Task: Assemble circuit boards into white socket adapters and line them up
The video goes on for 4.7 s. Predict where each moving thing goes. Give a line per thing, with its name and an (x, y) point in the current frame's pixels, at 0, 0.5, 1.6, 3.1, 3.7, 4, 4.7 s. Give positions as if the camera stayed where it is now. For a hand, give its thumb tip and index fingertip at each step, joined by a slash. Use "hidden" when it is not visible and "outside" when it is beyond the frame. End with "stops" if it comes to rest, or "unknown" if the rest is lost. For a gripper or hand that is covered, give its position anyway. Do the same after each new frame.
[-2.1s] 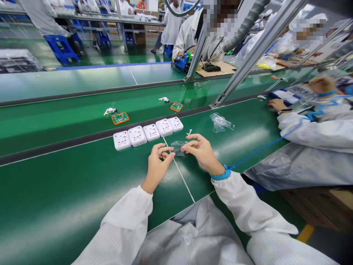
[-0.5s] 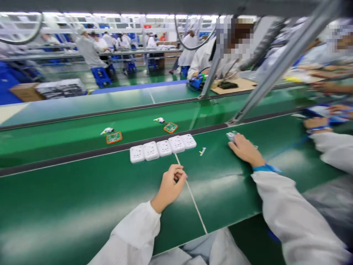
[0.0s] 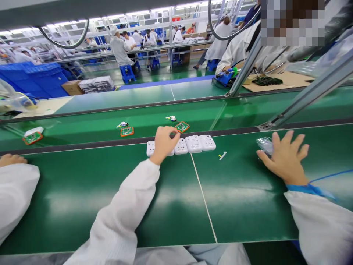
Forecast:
green circuit board in orange frame with wired part: (183, 127) (178, 126) (196, 189) (176, 196) (176, 194) stops
left hand: (176, 135)/(176, 135) (175, 132)/(171, 123) (184, 185)/(179, 167) (181, 178)/(176, 174) (181, 178)/(177, 174) (181, 177)/(180, 176) (179, 181)/(177, 172)
right hand: (256, 151)/(267, 136) (246, 152)/(244, 151) (181, 170)/(180, 152) (184, 172)/(185, 171) (184, 173)/(183, 175) (184, 172)/(181, 175) (184, 174)/(180, 180)

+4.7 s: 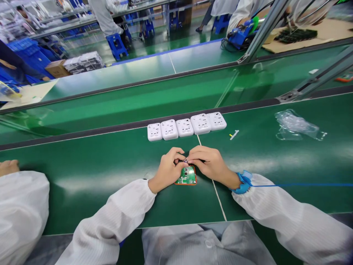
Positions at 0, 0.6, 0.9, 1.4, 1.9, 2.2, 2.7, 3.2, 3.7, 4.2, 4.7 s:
green circuit board in orange frame with wired part: (186, 175) (187, 178) (186, 178) (192, 175) (208, 178) (204, 176) (204, 171) (201, 159) hidden hidden hidden
white socket cover: (169, 129) (169, 129) (169, 129) (169, 129) (173, 128) (181, 161) (185, 158) (189, 155) stops
left hand: (186, 163)/(183, 154) (188, 162)/(184, 158) (186, 162)/(182, 161) (185, 146)/(182, 137) (176, 135)/(175, 125) (178, 141)/(180, 149) (187, 150)/(185, 148) (198, 166)/(192, 142) (198, 171)/(188, 143) stops
right hand: (191, 156)/(187, 162) (193, 158)/(188, 160) (190, 158)/(186, 163) (195, 154)/(199, 148) (195, 153)/(193, 150) (195, 158)/(189, 159) (191, 151)/(188, 154) (190, 155)/(191, 158) (192, 155)/(194, 161) (191, 158)/(190, 159) (199, 155)/(196, 160)

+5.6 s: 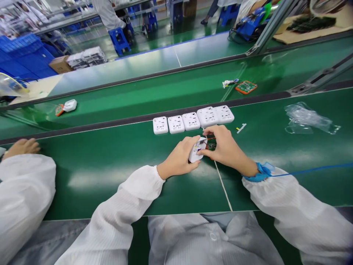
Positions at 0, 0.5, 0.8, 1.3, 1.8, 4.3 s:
green circuit board in orange frame with wired part: (210, 146) (210, 146) (212, 144) (214, 143) (225, 150) (85, 92)
white socket cover: (197, 149) (191, 142) (192, 144) (193, 144) (202, 146) (66, 96)
left hand: (199, 160)/(202, 137) (186, 145)/(185, 133) (187, 145)/(185, 134) (188, 145)/(184, 133) (190, 145)/(195, 136) (140, 125)/(141, 126)
right hand: (199, 147)/(204, 135) (204, 152)/(199, 133) (204, 150)/(204, 131) (204, 150)/(204, 131) (206, 161)/(227, 134) (186, 154)/(179, 154)

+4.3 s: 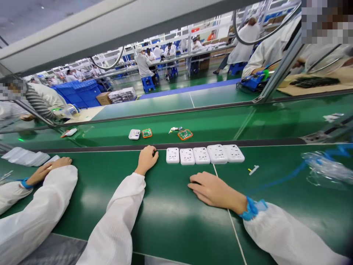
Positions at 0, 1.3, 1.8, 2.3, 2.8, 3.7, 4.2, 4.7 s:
white socket cover: (173, 155) (173, 155) (173, 155) (173, 157) (172, 155) (169, 154) (175, 157) (180, 152)
white socket cover: (187, 156) (187, 156) (187, 156) (187, 159) (186, 157) (177, 157) (177, 163) (184, 156)
white socket cover: (217, 153) (217, 153) (217, 153) (217, 153) (218, 152) (237, 152) (222, 157) (216, 152)
white socket cover: (234, 153) (234, 153) (234, 153) hidden hidden (239, 158) (224, 164) (218, 158)
left hand: (157, 152)/(157, 153) (159, 156)/(160, 153) (185, 170)/(181, 155) (186, 168)/(184, 159) (183, 165)/(184, 158) (168, 161)/(168, 151) (176, 167)/(175, 153) (184, 162)/(178, 147)

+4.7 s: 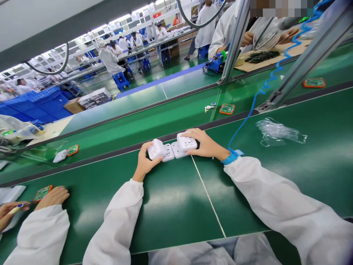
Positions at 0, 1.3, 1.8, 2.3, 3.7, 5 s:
green circuit board in orange frame with wired part: (227, 109) (208, 116) (203, 116) (197, 118) (182, 204) (189, 203)
white socket cover: (156, 149) (165, 149) stops
white socket cover: (187, 141) (180, 145) stops
left hand: (161, 158)/(153, 145) (149, 149)/(148, 148) (143, 146)/(143, 146) (205, 190)/(203, 191) (186, 186)/(194, 181) (190, 189)/(186, 167)
right hand: (185, 154)/(181, 136) (209, 116)/(211, 111) (196, 122)/(201, 114) (194, 122)/(201, 113) unknown

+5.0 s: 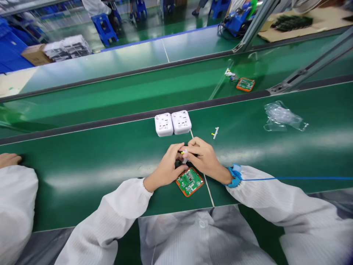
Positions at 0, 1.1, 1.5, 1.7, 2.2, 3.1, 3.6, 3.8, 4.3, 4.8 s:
green circuit board in orange frame with wired part: (190, 182) (187, 173) (180, 174) (180, 174) (180, 175) (181, 177) (183, 175) (186, 171) (196, 171) (200, 169)
white socket cover: (163, 123) (163, 123) (163, 123) (163, 123) (163, 123) (163, 123) (163, 123) (164, 124) (164, 145) (183, 157)
left hand: (186, 167)/(185, 145) (182, 161)/(189, 159) (183, 157)/(177, 154) (185, 157)/(177, 156) (183, 157)/(178, 157) (182, 156)/(180, 158) (185, 156)/(185, 151) (172, 137)/(170, 127) (164, 145)/(162, 138) (183, 152)/(186, 144)
right hand: (183, 153)/(179, 155) (188, 140)/(188, 139) (187, 146)/(185, 147) (185, 151)/(183, 153) (186, 152)/(183, 155) (186, 154)/(182, 157) (189, 151)/(188, 153) (194, 145)/(201, 142) (193, 153)/(186, 151) (191, 154)/(185, 154)

